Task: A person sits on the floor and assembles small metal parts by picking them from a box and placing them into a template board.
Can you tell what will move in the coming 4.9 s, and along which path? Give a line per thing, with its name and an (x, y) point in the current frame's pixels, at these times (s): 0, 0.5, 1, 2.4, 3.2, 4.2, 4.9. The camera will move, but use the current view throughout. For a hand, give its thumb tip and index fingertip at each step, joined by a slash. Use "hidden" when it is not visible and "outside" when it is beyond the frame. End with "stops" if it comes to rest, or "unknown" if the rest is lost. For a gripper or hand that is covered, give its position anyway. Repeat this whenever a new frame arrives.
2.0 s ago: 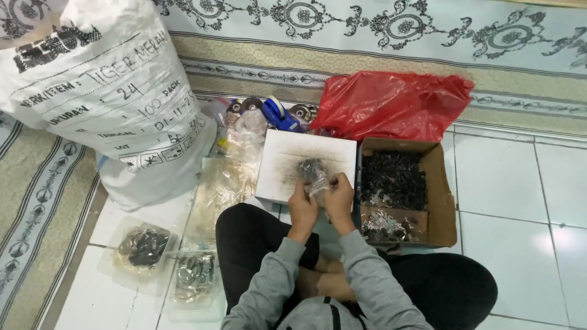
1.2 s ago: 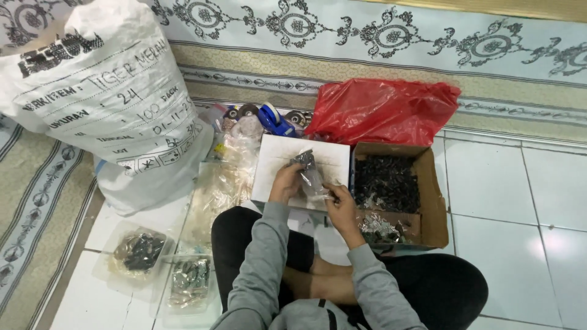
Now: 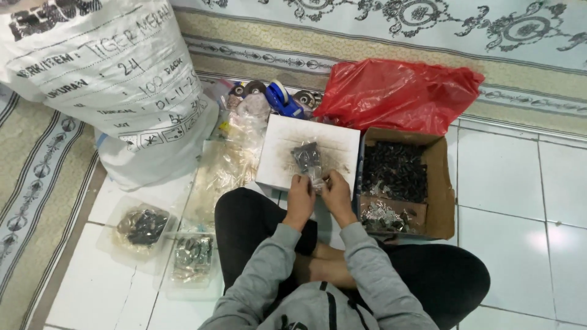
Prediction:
clear plastic bag of black parts: (308, 160) (311, 167) (314, 154) (312, 160) (319, 150) (319, 154) (320, 157)
left hand: (310, 190)/(309, 183) (304, 161)/(292, 153) (309, 147)/(299, 128) (310, 157)/(295, 149) (326, 164)/(330, 145) (317, 197)/(322, 185) (316, 189)/(315, 190)
right hand: (324, 185)/(324, 179) (332, 187)/(327, 180) (333, 187)/(331, 175) (317, 210)/(315, 186) (332, 187)/(326, 178) (335, 203)/(335, 186) (334, 185)/(331, 180)

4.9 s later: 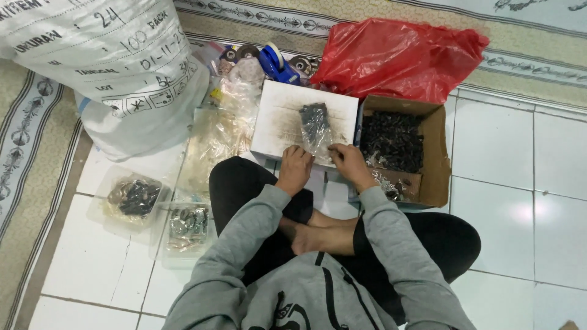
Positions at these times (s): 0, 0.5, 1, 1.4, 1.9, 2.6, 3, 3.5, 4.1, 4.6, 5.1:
left hand: (312, 157)/(310, 158) (310, 169)/(312, 158) (307, 141)/(306, 142) (306, 140)/(304, 131) (332, 160)/(319, 140) (332, 161)/(319, 138) (330, 163)/(319, 138) (328, 164)/(320, 138) (326, 162)/(319, 138) (327, 170)/(318, 141) (329, 172)/(320, 144)
right hand: (330, 153)/(327, 149) (327, 171)/(325, 155) (327, 139)/(327, 139) (326, 141)/(329, 139) (333, 118)/(338, 111) (287, 67)/(291, 68) (293, 69)/(293, 72) (294, 77)/(296, 78) (299, 77)/(302, 70) (326, 127)/(328, 123) (320, 134)/(331, 127)

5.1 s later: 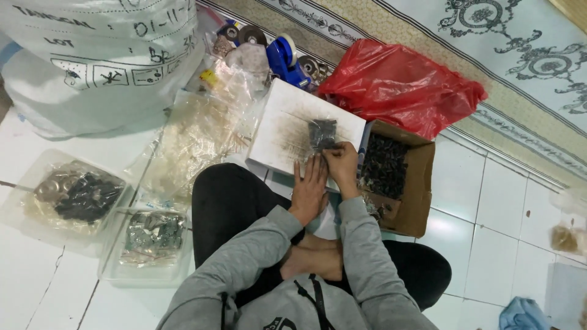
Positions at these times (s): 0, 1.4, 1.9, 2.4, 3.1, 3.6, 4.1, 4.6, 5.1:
clear plastic bag of black parts: (322, 135) (329, 162) (327, 177) (320, 154) (315, 158) (319, 151) (228, 150) (107, 197) (108, 191)
left hand: (328, 192)/(326, 163) (320, 151)/(326, 151) (325, 168)/(329, 172) (326, 155)/(315, 147) (318, 165)/(317, 142) (302, 150)/(299, 144) (191, 160)/(193, 156) (75, 222)/(39, 213) (128, 206)/(87, 191)
right hand: (323, 150)/(334, 145) (360, 170)/(338, 164) (342, 170)/(346, 172) (331, 149)/(333, 147) (318, 174)/(324, 150) (323, 149)/(330, 145) (234, 144)/(239, 133) (123, 197)/(97, 177) (149, 215)/(124, 193)

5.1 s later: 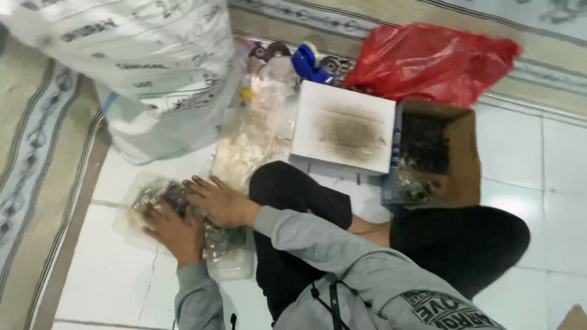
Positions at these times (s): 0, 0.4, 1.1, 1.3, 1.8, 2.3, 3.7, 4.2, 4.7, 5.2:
clear plastic bag of black parts: (172, 199) (169, 210) stops
small black metal part: hidden hidden hidden hidden hidden hidden (366, 193) (370, 201) (371, 218) (365, 208)
left hand: (189, 208)/(158, 198) (324, 180)/(322, 168) (375, 218)/(372, 216) (374, 218)/(369, 216) (373, 220)/(369, 217) (406, 192)/(402, 186) (347, 193)/(348, 190) (359, 207)/(357, 199) (367, 221)/(370, 215) (363, 211)/(364, 205)
right hand: (207, 212)/(186, 195) (370, 155)/(367, 147) (407, 179)/(408, 180) (401, 191)/(408, 190) (386, 187)/(389, 195) (411, 182)/(406, 178) (371, 197)/(369, 195) (371, 207)/(370, 201) (372, 220)/(372, 219) (366, 209)/(365, 209)

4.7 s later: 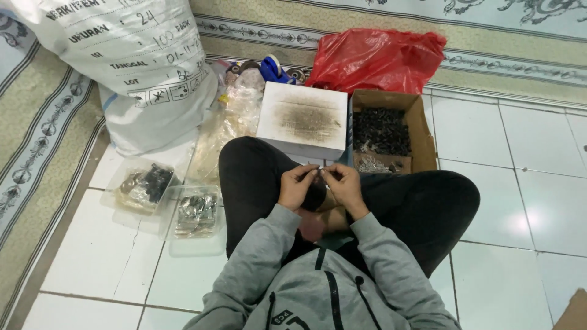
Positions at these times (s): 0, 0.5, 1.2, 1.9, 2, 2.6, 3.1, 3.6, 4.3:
small black metal part: (320, 169) (319, 166) (338, 100) stops
left hand: (317, 171)/(319, 166) (317, 168)/(318, 163) (314, 154)/(313, 151) (312, 158)/(312, 154) (313, 158)/(313, 153) (312, 159)/(312, 154) (339, 157)/(341, 151) (379, 156)/(377, 158) (387, 158)/(386, 157)
right hand: (321, 170)/(321, 169) (319, 165)/(319, 167) (337, 101)/(337, 97) (353, 98)/(352, 94) (375, 98)/(375, 92) (401, 165)/(403, 168) (390, 157)/(391, 165) (383, 159)/(383, 158) (393, 155)/(393, 158)

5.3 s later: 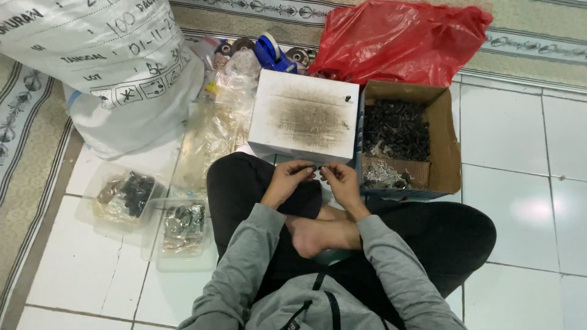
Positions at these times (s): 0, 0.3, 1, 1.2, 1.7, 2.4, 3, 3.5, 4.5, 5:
small black metal part: (318, 169) (318, 171) (320, 166) (336, 135) (340, 90) (342, 93) (348, 96) stops
left hand: (313, 170)/(314, 163) (315, 171)/(316, 166) (318, 166)/(319, 161) (315, 162)/(311, 150) (317, 163)/(318, 157) (317, 164)/(318, 159) (320, 168)/(320, 162) (375, 168)/(380, 162) (403, 173)/(399, 171) (397, 171)/(397, 168)
right hand: (323, 169)/(322, 168) (321, 170)/(322, 171) (318, 168)/(321, 165) (337, 136)/(338, 132) (339, 92)/(340, 88) (336, 95)/(338, 91) (364, 94)/(367, 88) (417, 175)/(424, 172) (400, 164)/(406, 169) (418, 160)/(417, 166)

